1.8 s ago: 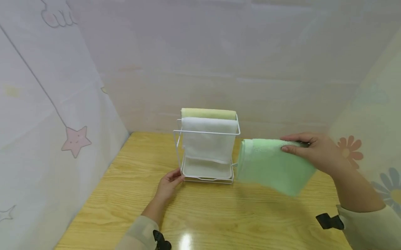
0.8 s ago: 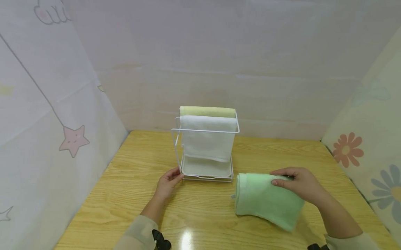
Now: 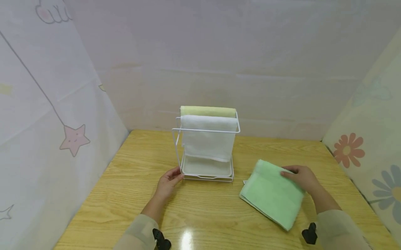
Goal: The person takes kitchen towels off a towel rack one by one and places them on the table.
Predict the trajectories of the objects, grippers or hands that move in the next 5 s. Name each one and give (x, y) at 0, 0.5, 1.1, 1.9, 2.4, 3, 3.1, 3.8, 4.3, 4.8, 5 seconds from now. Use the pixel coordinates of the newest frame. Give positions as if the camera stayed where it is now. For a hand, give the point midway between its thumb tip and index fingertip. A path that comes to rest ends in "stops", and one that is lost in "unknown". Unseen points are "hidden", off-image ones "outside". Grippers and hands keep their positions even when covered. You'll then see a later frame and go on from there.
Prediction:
green towel: (273, 194) (274, 194) (274, 191) (282, 180) (294, 173) (302, 169) (302, 169) (308, 164) (314, 159) stops
right hand: (276, 171) (280, 175) (278, 171) (262, 182) (275, 178) (284, 170) (279, 171) (276, 173) (288, 172) (277, 153) (263, 130)

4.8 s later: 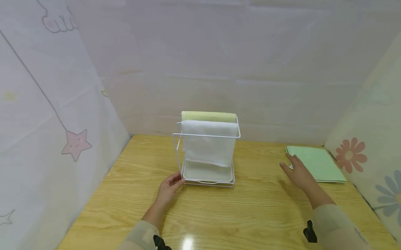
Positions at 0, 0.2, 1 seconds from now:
right hand: (279, 158) (264, 134) (203, 122)

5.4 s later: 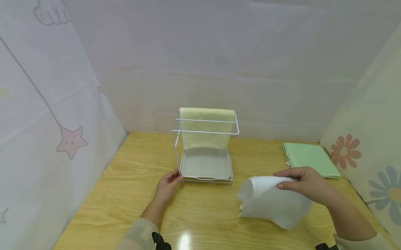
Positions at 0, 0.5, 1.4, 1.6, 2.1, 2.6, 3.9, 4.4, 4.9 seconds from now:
white towel: (274, 201) (273, 208) (269, 199) (269, 197) (269, 197) (268, 196) (273, 172) (270, 159) (269, 158)
right hand: (271, 180) (263, 183) (256, 175) (254, 174) (255, 176) (251, 194) (246, 183) (246, 169) (248, 162)

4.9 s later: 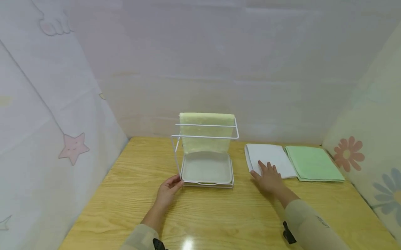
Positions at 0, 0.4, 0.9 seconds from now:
white towel: (269, 161) (260, 161) (260, 161)
right hand: (250, 166) (247, 131) (218, 111)

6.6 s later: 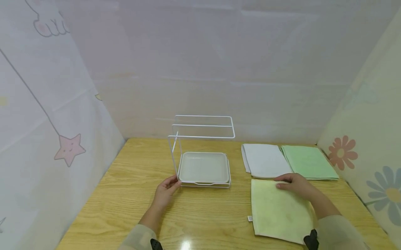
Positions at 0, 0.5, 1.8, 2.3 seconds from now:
yellow towel: (281, 210) (279, 204) (280, 200) (282, 201)
left hand: (174, 179) (174, 179) (174, 179) (165, 170)
right hand: (270, 184) (268, 182) (273, 190) (280, 169)

